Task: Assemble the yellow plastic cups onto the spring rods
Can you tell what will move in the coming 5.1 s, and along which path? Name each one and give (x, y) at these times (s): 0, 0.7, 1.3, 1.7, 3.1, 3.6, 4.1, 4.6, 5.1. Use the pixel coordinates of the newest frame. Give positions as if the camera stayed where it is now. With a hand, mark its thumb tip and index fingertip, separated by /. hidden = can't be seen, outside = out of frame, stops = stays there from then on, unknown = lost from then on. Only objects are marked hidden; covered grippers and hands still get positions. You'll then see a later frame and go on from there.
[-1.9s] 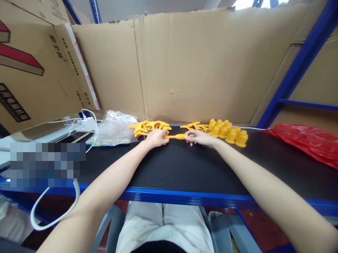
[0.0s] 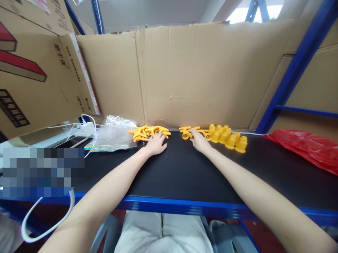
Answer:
yellow plastic cup: hidden hidden hidden (193, 142) (188, 143) (192, 140) (189, 143) (189, 143) (184, 145)
left hand: (167, 144)/(167, 139) (162, 142)/(164, 137) (162, 139)/(163, 136) (163, 135)/(165, 135) (170, 147)/(164, 146) (171, 147)/(164, 147) (171, 147)/(164, 147) (172, 148)/(165, 147) (174, 148)/(168, 148)
right hand: (192, 139)/(189, 130) (192, 139)/(200, 127) (214, 137)/(214, 132) (194, 139)/(191, 139) (187, 146)/(190, 144) (195, 144)/(194, 140) (192, 147)/(189, 142) (192, 145)/(189, 142) (186, 148)/(182, 144)

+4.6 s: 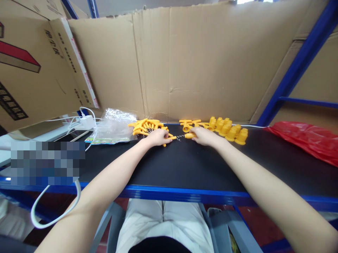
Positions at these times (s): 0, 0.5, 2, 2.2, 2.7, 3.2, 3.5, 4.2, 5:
yellow plastic cup: (190, 136) (185, 137) (183, 135) (183, 136) (185, 136) (184, 135) stops
left hand: (172, 140)/(166, 140) (175, 141)/(169, 140) (167, 137)/(167, 133) stops
right hand: (193, 138)/(190, 135) (187, 140)/(182, 137) (185, 132)/(185, 135) (186, 136)/(185, 135) (186, 129)/(188, 139) (186, 131)/(186, 135) (187, 135)/(185, 133) (187, 138)/(187, 133) (187, 134)/(188, 134)

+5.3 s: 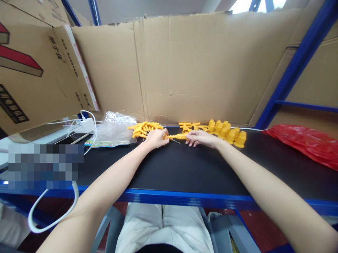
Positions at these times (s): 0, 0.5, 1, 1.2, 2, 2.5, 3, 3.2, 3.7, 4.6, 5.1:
yellow plastic cup: (182, 136) (182, 135) (182, 136) (182, 136) (182, 137) (182, 136) (182, 136) (182, 136) (182, 135) (197, 123) (198, 124)
yellow T-handle spring rod: (170, 137) (170, 136) (169, 136) (170, 136) (170, 137) (170, 136) (169, 136) (170, 136) (170, 135) (188, 117) (196, 117)
right hand: (185, 136)/(186, 138) (186, 139)/(186, 134) (186, 138)/(187, 134) (186, 138)/(187, 136) (185, 137)/(184, 136) (185, 136)/(187, 139) (185, 139)/(186, 136) (185, 139)/(187, 138) (185, 135)/(186, 137) (194, 126)/(197, 120) (200, 127)/(198, 122)

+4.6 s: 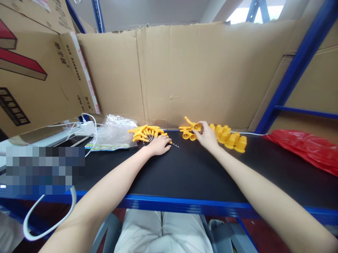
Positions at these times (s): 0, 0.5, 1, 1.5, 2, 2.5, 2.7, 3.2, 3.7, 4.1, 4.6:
yellow T-handle spring rod: (189, 122) (196, 122) (195, 127) stops
yellow plastic cup: hidden hidden hidden hidden hidden hidden hidden (198, 142) (191, 143) (193, 139) (191, 145)
left hand: (171, 146)/(172, 141) (171, 146)/(172, 141) (171, 146)/(172, 141) (171, 146)/(172, 141) (171, 146)/(172, 141) (171, 146)/(172, 141) (171, 146)/(172, 141) (171, 146)/(172, 140) (164, 143)/(165, 138) (164, 143)/(166, 136) (164, 143)/(165, 141)
right hand: (194, 130)/(197, 125) (200, 131)/(198, 127) (199, 134)/(199, 130) (198, 136)/(197, 126) (217, 127)/(215, 120) (216, 136)/(212, 129) (218, 133)/(216, 133) (198, 138)/(198, 138) (187, 146)/(192, 143) (194, 144)/(192, 140) (195, 149)/(192, 145)

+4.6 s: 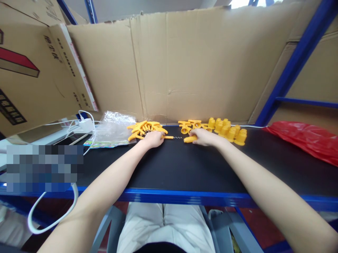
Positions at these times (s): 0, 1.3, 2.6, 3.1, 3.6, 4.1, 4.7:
yellow plastic cup: (191, 139) (185, 134) (183, 134) stops
right hand: (194, 143)/(191, 139) (186, 137)/(183, 133) (188, 137)/(185, 131) (185, 131)/(185, 135) (186, 138)/(186, 133) (185, 136)/(185, 136) (184, 136)/(184, 135)

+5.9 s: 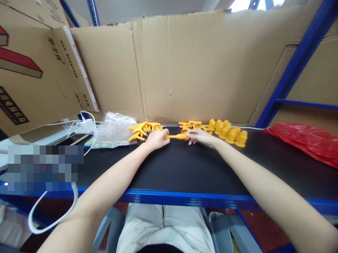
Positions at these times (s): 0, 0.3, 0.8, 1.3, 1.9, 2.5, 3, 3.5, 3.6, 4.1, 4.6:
yellow plastic cup: (183, 136) (184, 132) (211, 118) (204, 126) (202, 126) (201, 128) (201, 128) hidden hidden hidden hidden
yellow T-handle spring rod: (171, 136) (171, 132) (200, 114) (199, 122) (199, 121) (194, 123) stops
yellow T-handle spring rod: hidden hidden hidden hidden hidden hidden (154, 132) (152, 144) (153, 142) (158, 139) (163, 137)
left hand: (168, 139)/(168, 135) (170, 137)/(170, 126) (168, 135)/(169, 126) (168, 136)/(170, 129) (165, 135)/(167, 131) (150, 140)/(153, 139) (163, 133)/(161, 135) (161, 135)/(156, 135) (158, 141)/(154, 139) (156, 145)/(155, 143) (163, 138)/(160, 134)
right hand: (185, 135)/(184, 136) (188, 131)/(188, 130) (209, 121)/(210, 116) (202, 131)/(201, 127) (202, 132)/(202, 120) (215, 131)/(215, 129) (208, 132)/(207, 130) (188, 134)/(188, 128) (186, 137)/(190, 134) (188, 139)/(188, 136) (187, 140)/(185, 136)

